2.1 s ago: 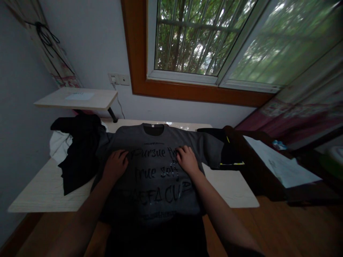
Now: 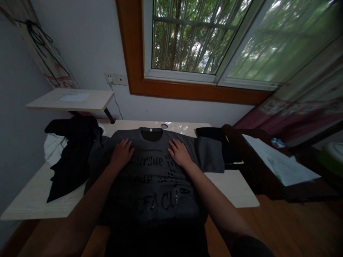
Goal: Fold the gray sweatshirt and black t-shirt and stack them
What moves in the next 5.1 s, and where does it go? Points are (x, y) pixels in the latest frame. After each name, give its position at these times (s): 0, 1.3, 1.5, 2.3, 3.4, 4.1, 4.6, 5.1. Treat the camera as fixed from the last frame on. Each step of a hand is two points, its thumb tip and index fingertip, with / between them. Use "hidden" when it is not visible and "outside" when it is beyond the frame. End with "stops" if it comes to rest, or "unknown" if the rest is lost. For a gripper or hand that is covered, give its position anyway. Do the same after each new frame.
left hand: (133, 149)/(131, 142) (146, 142)/(143, 134) (142, 143)/(139, 135) (151, 159)/(153, 151) (183, 167)/(190, 160) unknown
right hand: (170, 150)/(171, 142) (159, 145)/(161, 137) (171, 147)/(171, 139) (213, 149)/(223, 145) (188, 150)/(182, 144) (196, 172)/(197, 167) (197, 171)/(195, 164) (197, 168)/(192, 159)

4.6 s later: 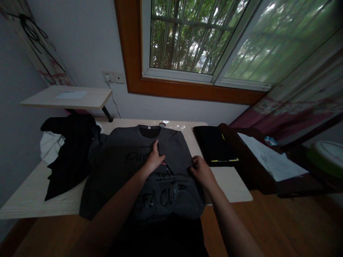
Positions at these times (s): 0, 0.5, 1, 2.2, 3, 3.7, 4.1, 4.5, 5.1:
left hand: (166, 155)/(157, 141) (159, 150)/(158, 139) (155, 152)/(159, 149) (156, 156)/(158, 146) (135, 149)/(133, 141) (127, 147)/(128, 141) (137, 148)/(135, 141) (139, 147)/(138, 140) (139, 147)/(138, 139)
right hand: (194, 168)/(192, 161) (194, 165)/(189, 157) (171, 143)/(173, 136) (167, 156)/(168, 146) (172, 147)/(174, 140) (183, 143)/(187, 141) (188, 142)/(193, 141) (178, 145)/(180, 139) (164, 148)/(169, 139)

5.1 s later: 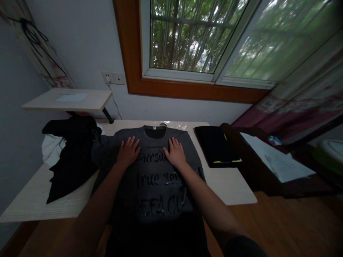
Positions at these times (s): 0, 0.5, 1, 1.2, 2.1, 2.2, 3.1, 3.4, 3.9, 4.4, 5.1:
left hand: (140, 148)/(139, 140) (138, 149)/(136, 141) (118, 147)/(118, 141) (102, 143)/(96, 137) (123, 146)/(126, 143) (129, 152)/(132, 149) (108, 170)/(114, 161) (110, 169)/(114, 162) (108, 169)/(114, 163) (105, 171)/(115, 163) (119, 141)/(120, 136)
right hand: (165, 149)/(170, 140) (176, 145)/(179, 139) (176, 145)/(179, 139) (177, 145)/(179, 139) (177, 146)/(178, 139) (177, 146)/(178, 139) (172, 148)/(171, 141) (143, 170)/(137, 161) (125, 173)/(125, 171) (133, 169)/(132, 166) (147, 158)/(148, 151)

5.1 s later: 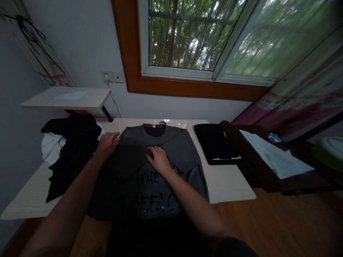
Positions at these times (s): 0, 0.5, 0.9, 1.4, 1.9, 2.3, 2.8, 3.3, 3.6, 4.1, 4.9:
left hand: (119, 139)/(120, 135) (124, 136)/(123, 136) (121, 133)/(123, 130) (124, 129)/(126, 129) (126, 129)/(128, 127) (136, 141)/(135, 134) (135, 139)/(132, 131) (134, 138)/(131, 131) (134, 138)/(132, 131) (134, 138)/(131, 131) (133, 141)/(133, 134)
right hand: (147, 155)/(147, 149) (148, 155)/(147, 149) (148, 155)/(146, 149) (148, 156)/(145, 151) (148, 155)/(145, 151) (149, 155)/(146, 152) (149, 157)/(146, 152) (166, 140)/(168, 133) (172, 137)/(174, 131) (171, 137)/(173, 131) (179, 147)/(180, 140)

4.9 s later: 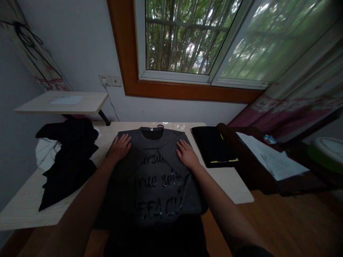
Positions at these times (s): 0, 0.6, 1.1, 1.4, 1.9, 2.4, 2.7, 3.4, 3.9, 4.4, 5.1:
gray printed sweatshirt: (151, 184) (152, 183) (152, 183) (151, 177) (151, 166) (151, 163) (151, 163) (151, 154) (152, 154) (151, 151) (151, 146)
left hand: (130, 144)/(131, 137) (111, 160)/(113, 154) (110, 153)/(113, 151) (110, 149)/(113, 146) (112, 140)/(114, 138) (114, 139)/(113, 133) (112, 143)/(111, 136) (114, 135)/(113, 129) (111, 144)/(113, 140) (112, 142)/(114, 137) (114, 140)/(113, 133)
right hand: (177, 150)/(178, 143) (189, 153)/(189, 148) (190, 147)/(188, 147) (188, 143)/(186, 143) (185, 136)/(183, 136) (185, 138)/(186, 132) (186, 142)/(184, 141) (184, 135)/(182, 134) (186, 140)/(184, 140) (186, 137)/(185, 137) (183, 136)/(183, 131)

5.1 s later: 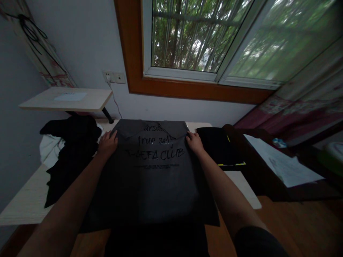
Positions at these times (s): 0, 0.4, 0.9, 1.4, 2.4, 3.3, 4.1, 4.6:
left hand: (117, 138)/(116, 131) (116, 151)/(117, 143) (109, 164)/(112, 156) (102, 173)/(107, 164) unknown
right hand: (188, 137)/(188, 132) (190, 149)/(188, 143) (201, 159)/(197, 152) (196, 159)/(194, 152) (190, 161)/(190, 152) (185, 151)/(187, 144) (194, 157)/(193, 149) (194, 158)/(193, 151)

